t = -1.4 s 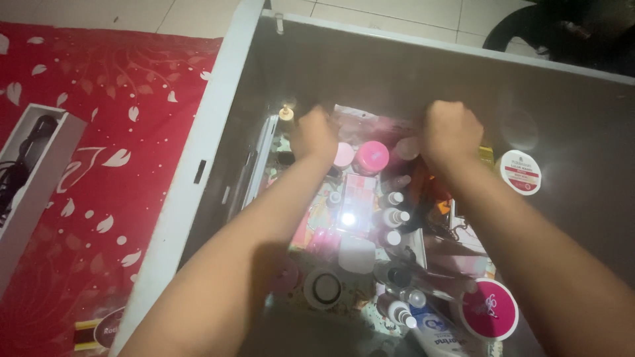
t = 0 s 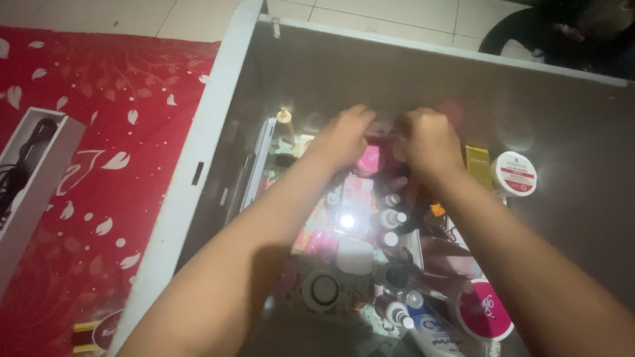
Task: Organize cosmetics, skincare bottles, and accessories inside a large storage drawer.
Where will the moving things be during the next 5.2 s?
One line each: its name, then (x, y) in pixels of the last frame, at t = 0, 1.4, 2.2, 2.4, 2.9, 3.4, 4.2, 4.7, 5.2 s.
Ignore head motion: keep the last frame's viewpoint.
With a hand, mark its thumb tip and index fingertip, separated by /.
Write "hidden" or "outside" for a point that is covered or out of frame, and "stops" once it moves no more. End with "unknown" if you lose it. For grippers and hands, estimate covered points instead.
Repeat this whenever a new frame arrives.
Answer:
pink sachet with hang hole: (387, 129) (396, 128) (391, 127) (385, 133) (381, 133) (376, 129) stops
flat dark pink packet: hidden (367, 127) (355, 129) (350, 129) (354, 130) (364, 126) (354, 131) stops
left hand: (359, 132)/(373, 113) (340, 131)/(339, 117) (341, 136)/(337, 117) (327, 116)/(327, 115) (326, 127)/(326, 121) (348, 131)/(351, 128) (331, 124)/(338, 118) (332, 127)/(341, 116) (328, 128)/(328, 111)
right hand: (403, 132)/(398, 125) (430, 133)/(438, 135) (426, 132)/(431, 126) (423, 142)/(423, 138) (399, 137)/(403, 125) (383, 131)/(377, 119) (375, 134)/(379, 132) (372, 143)/(380, 134) (372, 149)/(378, 142)

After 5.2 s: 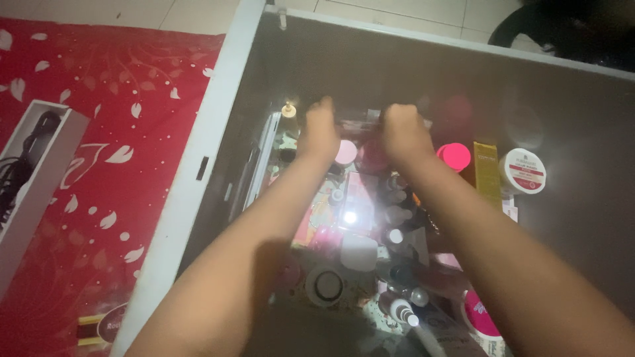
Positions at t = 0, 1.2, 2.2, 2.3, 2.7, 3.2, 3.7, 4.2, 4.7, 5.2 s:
pink sachet with hang hole: (377, 122) (393, 131) stops
left hand: (331, 124)/(330, 106) (401, 255)/(397, 200) (429, 265)/(429, 251) (429, 260)/(430, 253) (430, 259)/(435, 251) (429, 257)/(433, 255) (429, 257)/(431, 257) (427, 256)/(433, 257) (422, 257)/(433, 253) (447, 237)/(447, 224)
right hand: (377, 146)/(382, 139) (422, 238)/(419, 194) (439, 272)/(444, 257) (438, 271)/(448, 257) (446, 267)/(454, 256) (451, 263)/(461, 258) (440, 273)/(464, 261) (455, 267)/(465, 265) (457, 266)/(464, 260) (506, 213)/(503, 207)

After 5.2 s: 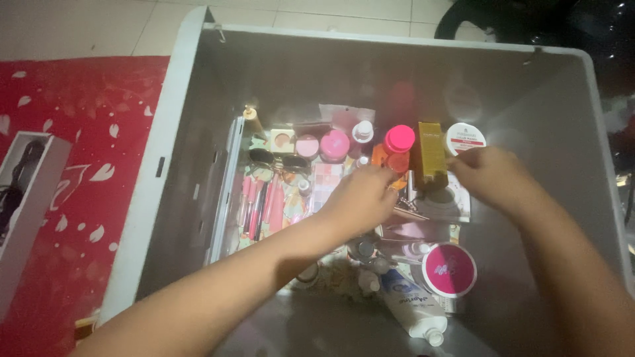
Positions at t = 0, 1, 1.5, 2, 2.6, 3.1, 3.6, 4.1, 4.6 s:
white jar with red label: (466, 142) (473, 127) (471, 124) (471, 127) (469, 128) (471, 129) (474, 128) (471, 126) (468, 132)
left hand: (391, 193)/(393, 183) (456, 123)/(440, 138) (470, 97)/(478, 123) (468, 106)/(465, 127) (461, 113)/(457, 124) (468, 109)/(461, 129) (468, 119)/(452, 124) (425, 145)/(422, 149) (429, 155)/(427, 159)
right hand: (451, 170)/(452, 167) (465, 147)/(462, 147) (472, 143)/(464, 143) (475, 147)/(464, 146) (469, 147)/(462, 140) (474, 145)/(465, 140) (465, 139)/(461, 141) (438, 151)/(451, 150) (439, 154)/(439, 156)

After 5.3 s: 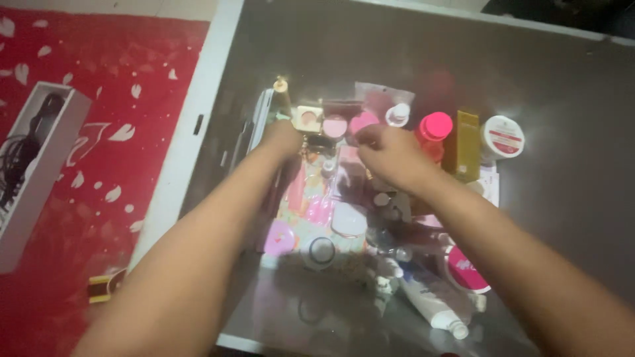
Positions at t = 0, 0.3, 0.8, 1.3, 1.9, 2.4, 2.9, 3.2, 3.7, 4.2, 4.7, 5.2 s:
pink lip gloss tube: (295, 192) hidden hidden hidden hidden hidden hidden hidden hidden hidden hidden (292, 172)
left hand: (299, 136)/(292, 136) (312, 155)/(306, 148) (321, 151)/(326, 153) (325, 160)/(325, 159) (290, 160)/(282, 163) (286, 161)/(281, 165) (287, 170)/(285, 166) (291, 171)/(287, 168) (291, 174)/(286, 170) (289, 174)/(283, 167) (289, 173)/(288, 172) (288, 175)/(286, 173)
right hand: (362, 150)/(360, 136) (314, 165)/(326, 150) (324, 167)/(336, 161) (324, 163)/(335, 162) (304, 201)/(306, 204) (302, 196)/(307, 198) (279, 202)/(272, 190) (286, 206)/(277, 190) (289, 208)/(278, 190) (276, 205)/(269, 191) (287, 204)/(284, 198) (291, 202)/(288, 191)

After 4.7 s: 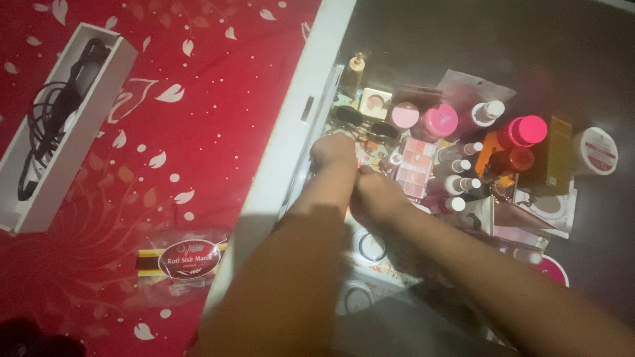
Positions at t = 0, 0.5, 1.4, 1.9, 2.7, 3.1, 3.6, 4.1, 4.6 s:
right hand: (353, 193)/(347, 185) (356, 191)/(352, 178) (352, 192)/(348, 180) (346, 193)/(344, 181) (348, 192)/(355, 172) (346, 189)/(351, 174) (346, 179)/(354, 175) (339, 177)/(350, 164) (336, 181)/(344, 177)

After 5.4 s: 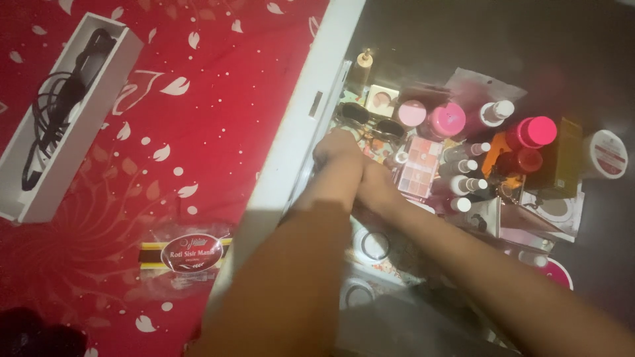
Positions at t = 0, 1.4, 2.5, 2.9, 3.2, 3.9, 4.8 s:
right hand: (337, 181)/(341, 169) (342, 199)/(342, 186) (343, 195)/(342, 179) (347, 197)/(343, 185) (343, 198)/(347, 171) (341, 197)/(344, 176) (343, 193)/(341, 176)

